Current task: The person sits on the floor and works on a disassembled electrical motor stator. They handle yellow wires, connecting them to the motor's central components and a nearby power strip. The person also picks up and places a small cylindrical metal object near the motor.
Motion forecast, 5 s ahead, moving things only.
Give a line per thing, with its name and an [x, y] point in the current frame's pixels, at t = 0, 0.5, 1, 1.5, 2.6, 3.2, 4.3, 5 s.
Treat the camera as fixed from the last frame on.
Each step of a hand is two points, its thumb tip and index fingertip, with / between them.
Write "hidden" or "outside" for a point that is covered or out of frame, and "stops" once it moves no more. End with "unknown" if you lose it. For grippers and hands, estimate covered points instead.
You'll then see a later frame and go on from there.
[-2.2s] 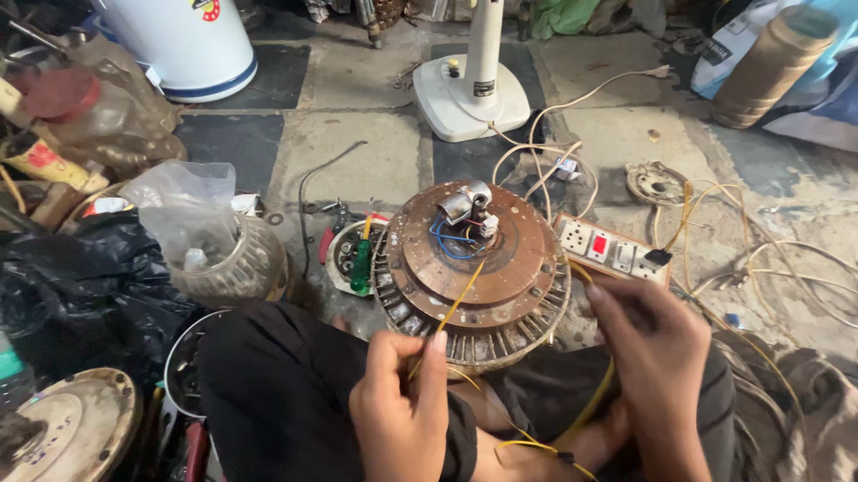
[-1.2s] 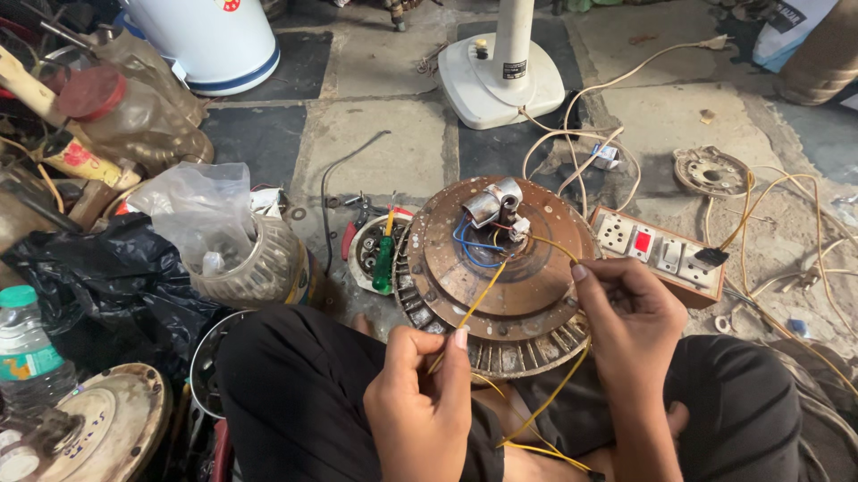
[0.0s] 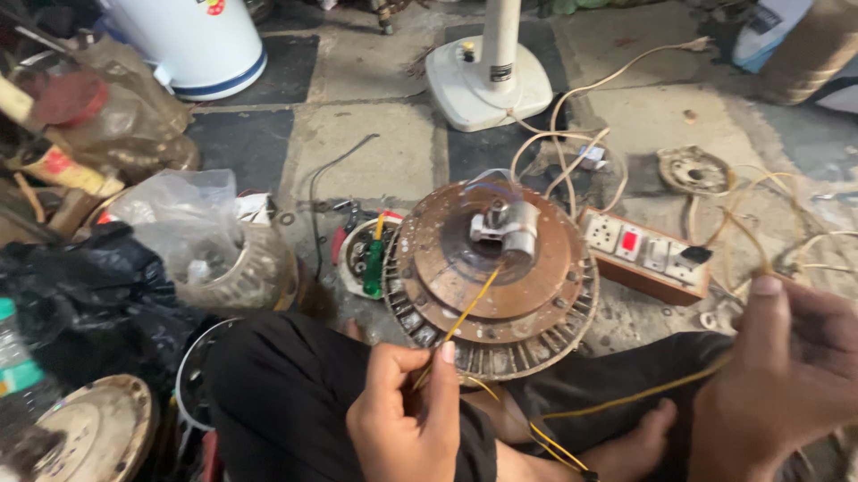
yellow test wire: [459, 323] [422, 329] [421, 327] [416, 328] [413, 332] [409, 331] [423, 326] [447, 307]
yellow test wire: [761, 257] [701, 260] [690, 265] [628, 266] [545, 280] [536, 287] [554, 268] [546, 272]
left hand: [448, 349]/[431, 372] [410, 358]/[398, 383] [410, 356]/[398, 381] [404, 356]/[395, 381] [404, 361]/[391, 385] [398, 362]/[388, 386] [415, 352]/[403, 377] [438, 330]/[424, 348]
right hand: [759, 282]/[757, 289] [715, 281]/[718, 285] [701, 282]/[701, 286] [637, 283]/[639, 281] [556, 298]/[556, 293] [545, 305]/[546, 297] [563, 282]/[562, 282] [554, 284]/[555, 284]

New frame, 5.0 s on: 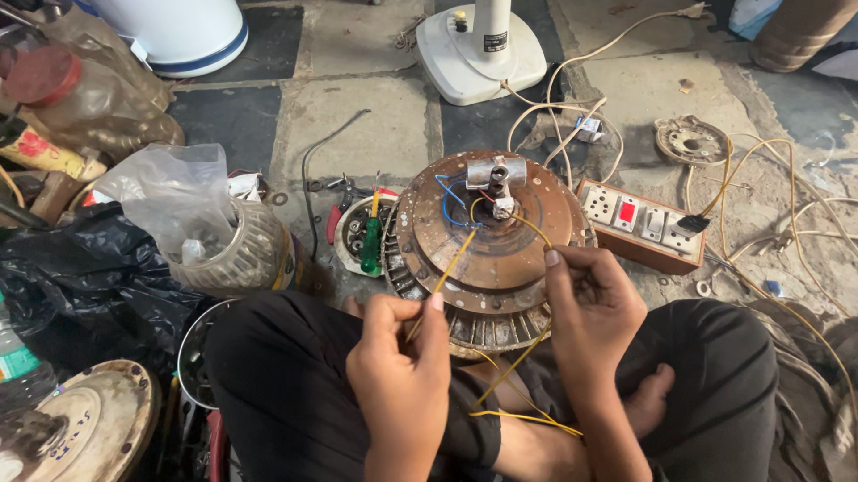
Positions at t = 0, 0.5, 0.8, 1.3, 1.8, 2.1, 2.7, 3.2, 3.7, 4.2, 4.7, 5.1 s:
yellow test wire: [445, 277] [453, 276] [455, 278] [453, 279] [433, 276] [422, 248] [385, 228] [395, 216] stops
yellow test wire: [546, 241] [544, 242] [540, 244] [531, 247] [530, 255] [503, 251] [493, 243] [493, 242] [494, 243] [485, 239] stops
left hand: [437, 300]/[423, 319] [446, 299]/[430, 317] [448, 302]/[433, 319] [447, 304]/[429, 320] [428, 301]/[414, 319] [412, 272]/[394, 289] [376, 249]/[358, 268] [390, 232]/[370, 251] stops
right hand: [554, 253]/[554, 253] [551, 256]/[552, 255] [546, 261]/[551, 258] [535, 261]/[544, 254] [536, 274]/[544, 265] [513, 272]/[520, 266] [500, 261]/[504, 254] [503, 261]/[505, 257] [501, 262]/[506, 263] [489, 254]/[491, 263] stops

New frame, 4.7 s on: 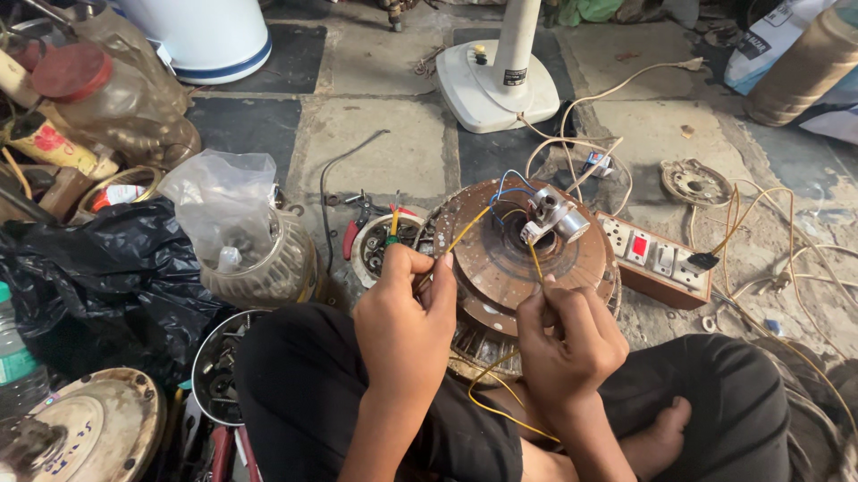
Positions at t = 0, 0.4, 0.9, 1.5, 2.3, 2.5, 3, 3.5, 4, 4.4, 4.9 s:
yellow test wire: [454, 241] [455, 241] [455, 241] [456, 241] [454, 243] [459, 248] [467, 263] [465, 264] [460, 260] [459, 237] [455, 232]
left hand: [448, 259]/[427, 274] [448, 259]/[427, 274] [447, 259]/[428, 275] [449, 260]/[430, 277] [448, 260]/[429, 275] [452, 265]/[430, 283] [457, 280]/[433, 297] [455, 282]/[432, 298] [450, 277]/[430, 292] [449, 255]/[425, 271] [446, 248]/[422, 264]
right hand: [542, 286]/[547, 292] [541, 286]/[548, 295] [541, 287]/[547, 295] [547, 282]/[553, 291] [552, 284]/[557, 290] [552, 283]/[557, 289] [556, 285]/[563, 292] stops

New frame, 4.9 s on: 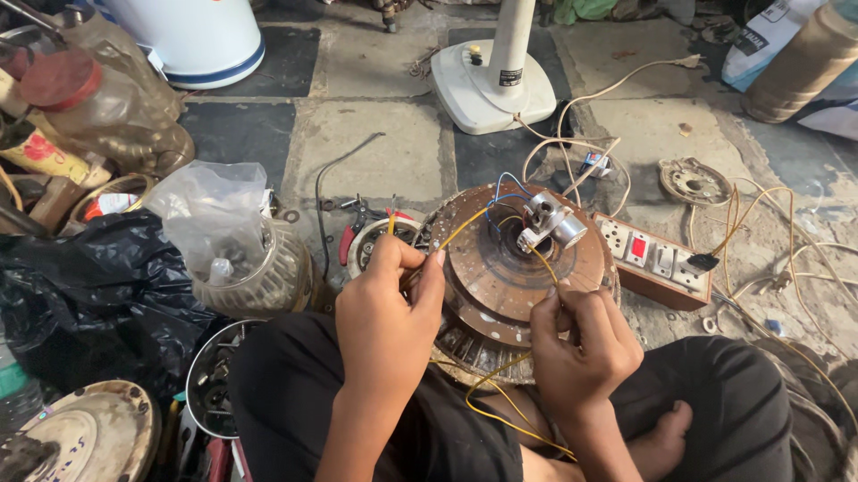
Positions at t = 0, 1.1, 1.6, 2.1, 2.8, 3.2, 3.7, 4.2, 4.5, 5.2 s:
yellow test wire: [449, 237] [447, 236] [450, 236] [451, 235] [456, 244] [460, 252] [459, 256] [458, 257] [460, 259] [468, 265]
yellow test wire: [551, 273] [621, 300] [620, 178] [610, 167] [582, 147] [595, 294] [562, 279] [564, 275] [570, 274] [577, 274]
left hand: [440, 254]/[416, 270] [438, 256]/[415, 270] [441, 253]/[420, 267] [441, 255]/[420, 269] [441, 266]/[423, 278] [446, 275]/[425, 289] [445, 278]/[426, 295] [447, 278]/[426, 295] [448, 281]/[429, 296] [457, 290]/[436, 304]
right hand: [558, 290]/[563, 297] [647, 249]/[644, 254] [632, 190]/[622, 198] [619, 178]/[615, 187] [593, 148]/[587, 156] [601, 303]/[614, 307] [569, 295]/[580, 296] [573, 290]/[584, 294] [579, 290]/[589, 293] [585, 290]/[594, 292]

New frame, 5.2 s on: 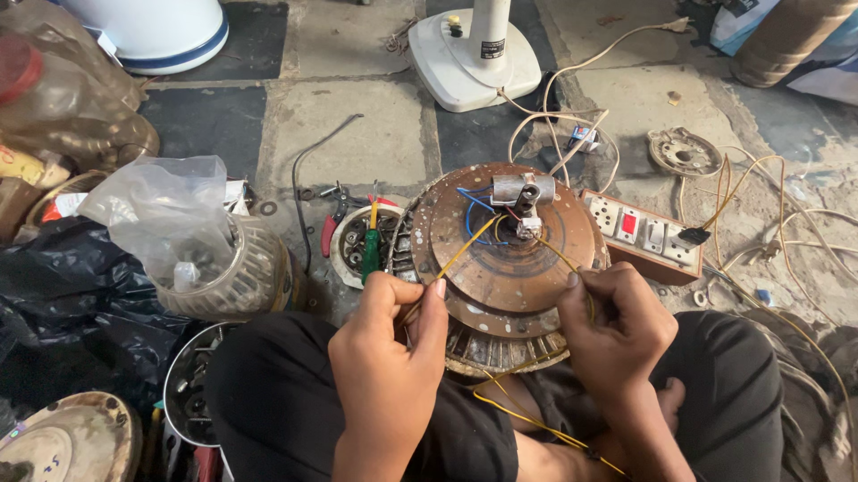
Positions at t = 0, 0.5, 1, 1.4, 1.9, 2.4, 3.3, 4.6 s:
yellow test wire: [450, 261] [462, 269] [526, 306] [450, 251] [419, 196] [523, 351] [520, 233] hidden
yellow test wire: [568, 262] [577, 257] [736, 264] [700, 285] [645, 282] [547, 350] [541, 261] hidden
black plug with yellow lead: [694, 236] [694, 236] [694, 236] [694, 236] [694, 236] [694, 236] [707, 223] [691, 231]
left hand: [440, 289]/[418, 306] [450, 296]/[428, 315] [513, 338]/[489, 357] [434, 290]/[414, 311] [403, 221]/[384, 235] [515, 398]/[511, 375] [529, 341]/[549, 343] [430, 227]/[435, 215]
right hand: [578, 279]/[588, 281] [585, 273]/[596, 284] [741, 294]/[745, 308] [710, 299]/[718, 313] [648, 305]/[654, 313] [558, 380]/[557, 369] [716, 225]/[728, 226] [724, 304]/[749, 272]

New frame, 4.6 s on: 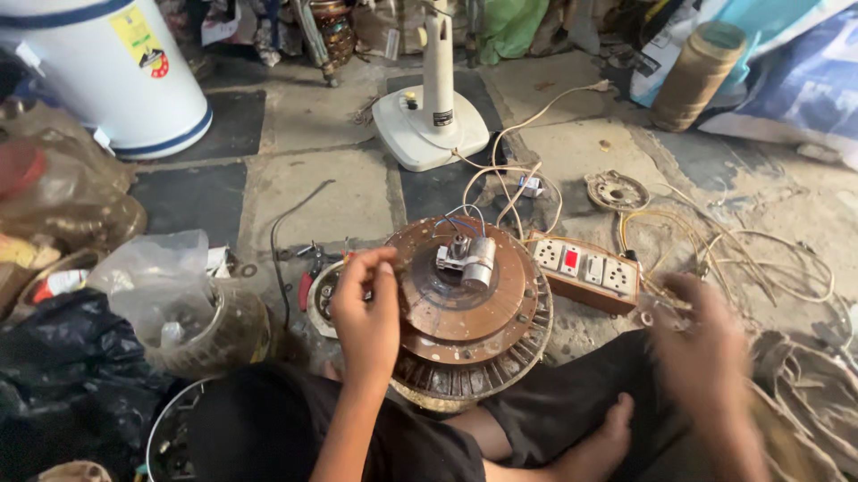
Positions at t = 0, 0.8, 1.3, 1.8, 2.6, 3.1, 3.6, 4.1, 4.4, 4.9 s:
silver cylindrical capacitor: [479, 262] [481, 236] [436, 221] [419, 233] [397, 238] [472, 252] [476, 249] [469, 214] [451, 224] [439, 227]
round brown fan motor: [463, 297] [454, 291] [459, 290] [454, 292] [445, 285] [449, 286] [445, 287] [430, 290] stops
left hand: [386, 268]/[391, 258] [362, 268]/[365, 263] [362, 266]/[365, 263] [378, 218]/[384, 212] [359, 192]/[390, 210] [364, 202]/[385, 213] [367, 205]/[384, 214] [384, 200]/[395, 213] [414, 225]/[418, 224] [424, 227]/[421, 223]
right hand: [651, 315]/[667, 285] [499, 253]/[500, 230] [464, 235]/[467, 210] [490, 241]/[476, 200] [442, 248]/[402, 242] [466, 203]/[486, 184] [477, 261]/[465, 218] [482, 225]/[463, 201] [471, 227]/[453, 214] [463, 227]/[438, 219]

